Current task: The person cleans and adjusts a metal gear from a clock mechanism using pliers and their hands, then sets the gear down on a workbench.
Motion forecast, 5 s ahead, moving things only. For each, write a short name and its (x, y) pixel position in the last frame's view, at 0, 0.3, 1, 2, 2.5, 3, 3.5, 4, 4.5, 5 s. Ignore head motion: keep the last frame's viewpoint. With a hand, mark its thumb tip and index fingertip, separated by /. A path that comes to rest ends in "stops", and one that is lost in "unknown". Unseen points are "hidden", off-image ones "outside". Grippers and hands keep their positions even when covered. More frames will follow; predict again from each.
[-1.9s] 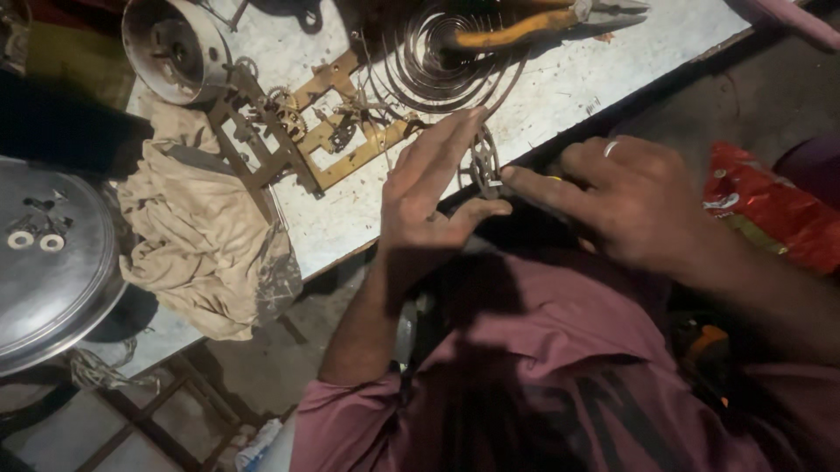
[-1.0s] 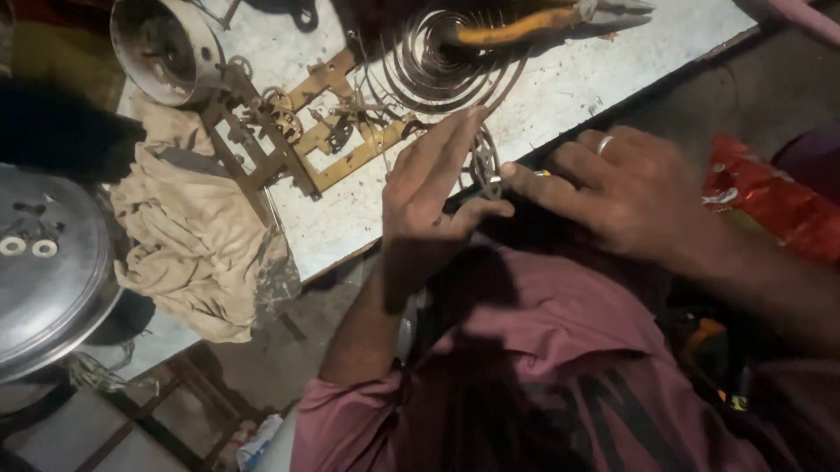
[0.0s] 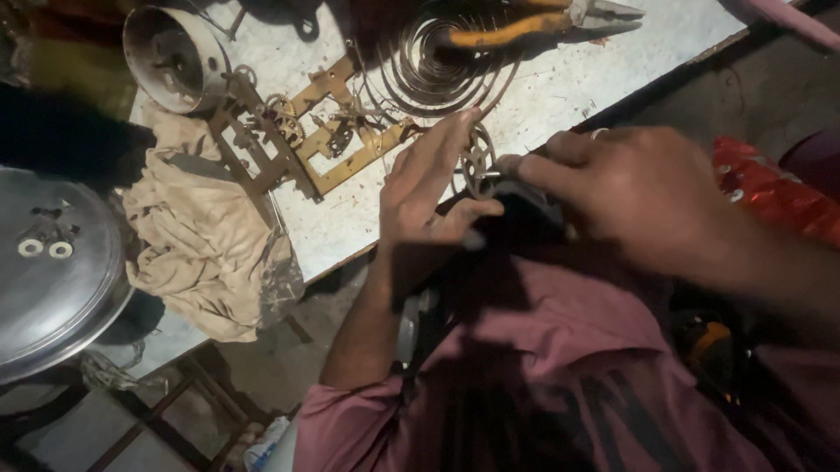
spoked brass clock gear: (478, 161) (485, 166) (469, 172) (517, 181) (505, 183) (437, 166) (446, 142) (464, 159) (471, 165) (477, 178)
small green-handled screwdriver: (496, 174) (498, 142) (584, 83) (589, 53) stops
pink-handled pliers: (790, 16) (790, 16) (790, 16) (790, 16) (790, 16) (764, 37) (745, 52) (524, 207) (525, 224) (532, 231)
left hand: (511, 213)/(466, 112) (526, 210)/(470, 108) (501, 223)/(453, 128) (563, 241)/(498, 130) (545, 234)/(486, 135) (422, 213)/(426, 91) (393, 176)/(452, 107) (449, 205)/(458, 112) (498, 213)/(444, 126) (507, 233)/(444, 137)
right hand: (550, 207)/(515, 165) (542, 180)/(505, 132) (568, 103)/(541, 81) (546, 174)/(525, 169) (576, 149)/(565, 139) outside (669, 141)/(677, 75) (518, 233)/(499, 203) (528, 233)/(514, 171) (540, 228)/(529, 168)

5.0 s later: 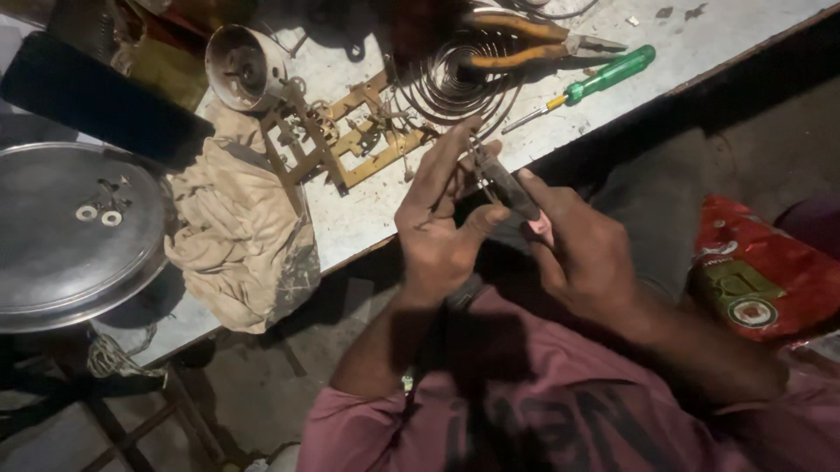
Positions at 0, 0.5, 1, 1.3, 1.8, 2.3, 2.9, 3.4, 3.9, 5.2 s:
spoked brass clock gear: (482, 170) (488, 181) (512, 189) (515, 188) (514, 220) (475, 192) (499, 189) (503, 196) (509, 199) (518, 204)
pink-handled pliers: (524, 207) (539, 221) (548, 231) (549, 231) (547, 247) (573, 238) (555, 239) (555, 246) (559, 244) (564, 235)
left hand: (505, 218)/(457, 136) (524, 223)/(473, 146) (534, 224)/(506, 158) (545, 233)/(514, 159) (527, 235)/(514, 160) (417, 172)/(508, 142) (531, 222)/(484, 128) (541, 224)/(493, 133) (542, 227)/(506, 147) (526, 213)/(508, 171)
right hand: (536, 232)/(526, 168) (542, 242)/(538, 182) (521, 263)/(524, 231) (525, 255)/(532, 235) (546, 266)/(536, 238) (551, 258)/(553, 229) (535, 275)/(511, 235) (534, 277)/(517, 255) (537, 261)/(530, 244) (567, 255)/(556, 203)

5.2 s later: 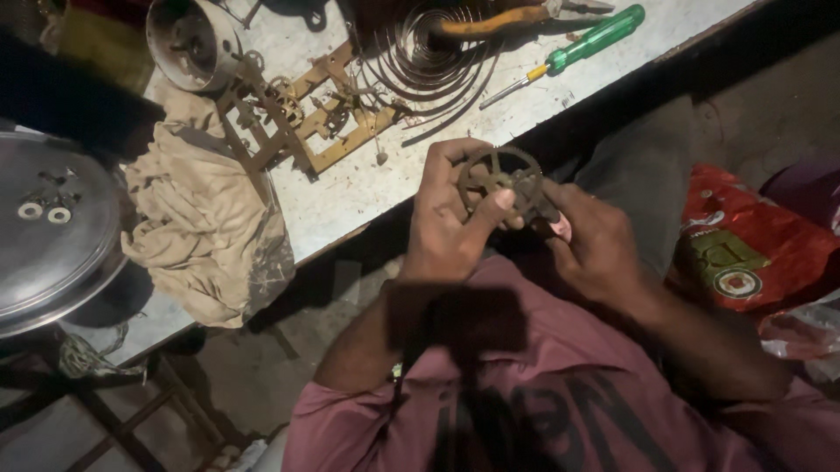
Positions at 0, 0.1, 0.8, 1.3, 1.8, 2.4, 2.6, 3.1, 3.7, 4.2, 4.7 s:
spoked brass clock gear: (500, 185) (501, 184) (505, 175) (500, 175) (504, 176) (506, 178) (502, 178) (502, 180) (500, 184) (463, 205) (435, 212)
pink-handled pliers: (550, 216) (551, 216) (558, 217) (551, 209) (550, 209) (550, 208) (545, 209) (545, 211) (531, 216) (619, 123) outside
left hand: (509, 194)/(489, 149) (508, 194)/(489, 153) (510, 182)/(498, 168) (508, 182)/(501, 170) (512, 187)/(507, 177) (512, 187)/(510, 189) (504, 185)/(504, 184) (502, 198)/(506, 190) (501, 186)/(497, 189) (468, 202)/(474, 190) (437, 221)/(435, 184)
right hand: (553, 236)/(541, 182) (553, 235)/(544, 180) (559, 244)/(548, 188) (545, 232)/(536, 180) (536, 227)/(533, 180) (532, 230)/(533, 184) (531, 232)/(535, 197) (532, 227)/(535, 208) (512, 226)/(520, 201) (629, 147)/(620, 115) (672, 43)/(685, 26)

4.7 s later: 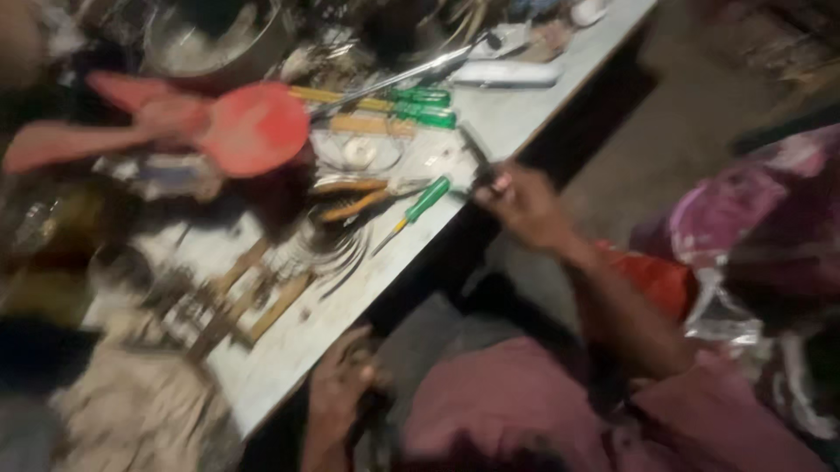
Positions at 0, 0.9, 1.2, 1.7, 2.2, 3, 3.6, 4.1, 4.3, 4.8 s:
spoked brass clock gear: (364, 361) (381, 334) (389, 329) (397, 372) hidden hidden hidden (459, 422) (470, 404) (446, 368)
pink-handled pliers: (483, 164) (498, 136) (493, 99) (456, 87) hidden hidden hidden hidden (479, 86) (479, 86)
left hand: (365, 369)/(358, 335) (393, 338)/(385, 337) (395, 332)/(392, 332) (410, 369)/(394, 329) (455, 382)/(452, 339) outside outside (483, 458)/(495, 424) (467, 406)/(489, 390) (431, 359)/(438, 340)
right hand: (481, 197)/(485, 186) (499, 162)/(498, 145) (501, 121)/(518, 94) (473, 119)/(477, 73) unknown

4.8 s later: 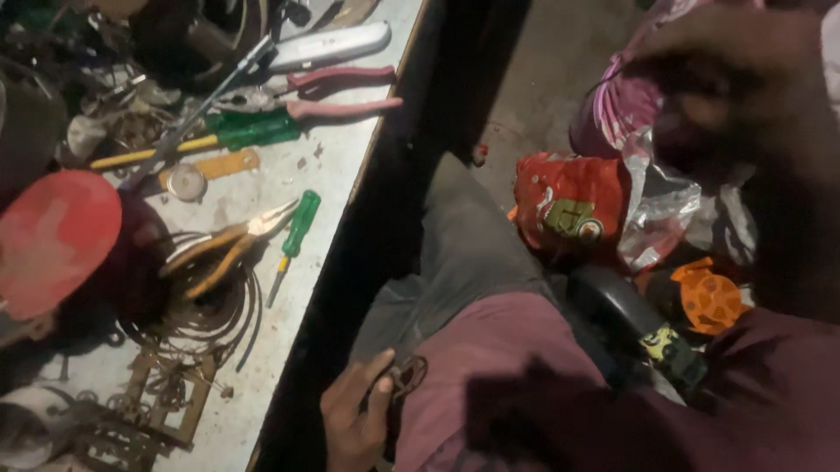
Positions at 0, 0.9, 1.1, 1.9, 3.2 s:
spoked brass clock gear: (404, 376) (367, 336) (337, 318) (232, 250) outside
left hand: (387, 375)/(387, 353) (355, 341)/(347, 330) (327, 309)/(322, 300) (223, 279)/(217, 242) outside
right hand: (656, 109)/(654, 70) (524, 119)/(511, 97) (503, 156)/(491, 138) (255, 228)/(251, 233) unknown

